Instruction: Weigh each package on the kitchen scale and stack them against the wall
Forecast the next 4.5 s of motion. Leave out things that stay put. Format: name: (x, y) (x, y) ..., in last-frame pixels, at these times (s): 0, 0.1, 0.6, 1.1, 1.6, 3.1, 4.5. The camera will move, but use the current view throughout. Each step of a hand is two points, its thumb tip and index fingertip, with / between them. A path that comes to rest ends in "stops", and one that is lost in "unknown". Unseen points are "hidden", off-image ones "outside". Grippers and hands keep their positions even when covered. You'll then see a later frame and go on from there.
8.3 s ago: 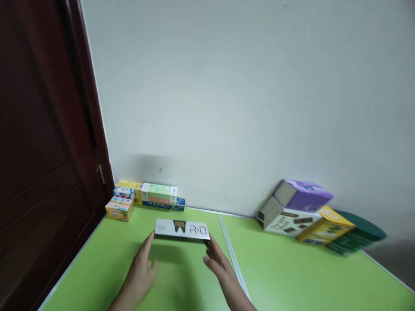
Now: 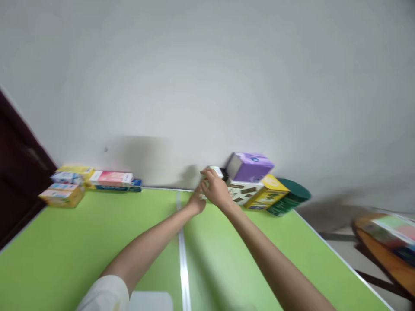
pink toothpaste box: (112, 179) (112, 179) (112, 178) (120, 193) outside (204, 178) (200, 180)
right hand: (202, 182)/(198, 174) (177, 191)/(172, 185) (127, 185)/(126, 178) (135, 194)/(138, 188) outside (215, 175)/(212, 171) (137, 191)/(136, 184)

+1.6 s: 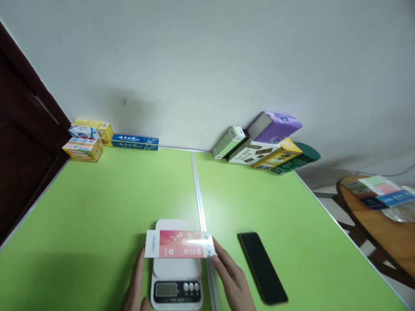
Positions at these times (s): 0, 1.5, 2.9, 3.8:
pink toothpaste box: (180, 244) (224, 137) (220, 139) (220, 139)
blue Yunnan Baiyao toothpaste box: (135, 142) (135, 142) (137, 142) (177, 219)
left hand: (144, 303)/(143, 254) (215, 151)/(213, 145) (124, 150)/(111, 142) (140, 251)/(126, 222)
right hand: (213, 254)/(209, 237) (240, 133)/(236, 129) (157, 149)/(153, 143) (218, 244)/(212, 215)

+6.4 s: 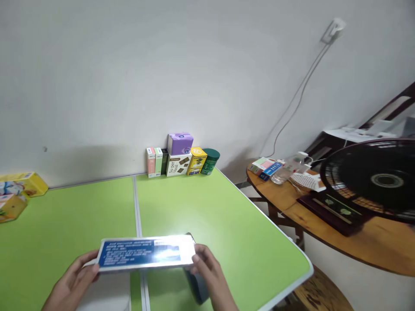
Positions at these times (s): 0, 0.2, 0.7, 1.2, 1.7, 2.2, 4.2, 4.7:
blue Yunnan Baiyao toothpaste box: (147, 253) (175, 234) (199, 193) (203, 177) stops
orange and pink package: (10, 208) (10, 208) (10, 208) (10, 208) (10, 208) (10, 208) (111, 262) (95, 273)
right hand: (193, 254)/(189, 253) (216, 238)/(211, 238) (219, 192)/(216, 194) (219, 175)/(218, 174) (213, 178)/(215, 178) (123, 230)/(118, 230) (118, 306)/(125, 253) (119, 289)/(130, 242)

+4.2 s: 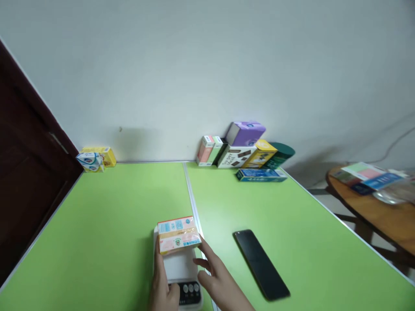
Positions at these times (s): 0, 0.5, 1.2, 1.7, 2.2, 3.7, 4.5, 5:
orange and pink package: (178, 235) (167, 240) (235, 207) (290, 185) (287, 179) hidden (285, 184) (285, 184)
small white and blue Crest box: (89, 158) (89, 158) hidden hidden hidden (94, 160) (170, 236) (172, 244)
left hand: (172, 282)/(157, 244) (164, 252)/(146, 225) (246, 221)/(229, 202) (295, 196)/(283, 181) (287, 186)/(275, 173) (92, 167)/(81, 157) (155, 279)/(149, 237) (146, 259)/(145, 235)
right hand: (198, 276)/(193, 232) (198, 263)/(198, 224) (270, 222)/(261, 204) (310, 195)/(306, 186) (305, 186)/(301, 181) unknown

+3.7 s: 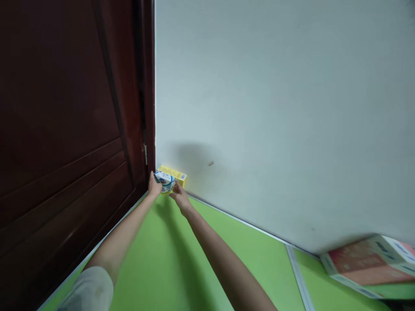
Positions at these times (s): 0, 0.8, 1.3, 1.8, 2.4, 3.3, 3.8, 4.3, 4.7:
small white and blue Crest box: (164, 179) outside outside hidden hidden outside stops
small white and yellow box: (166, 189) (166, 189) (166, 189) (166, 189) (166, 189) (166, 189) (165, 186) (189, 224) outside
left hand: (161, 186)/(155, 171) outside outside unknown

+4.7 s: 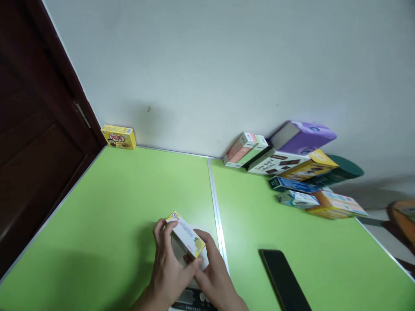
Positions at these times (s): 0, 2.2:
small white and yellow box: (185, 234) (319, 196)
left hand: (188, 253)/(175, 222) (147, 204)/(147, 192)
right hand: (190, 255)/(190, 233) (242, 237)/(232, 224)

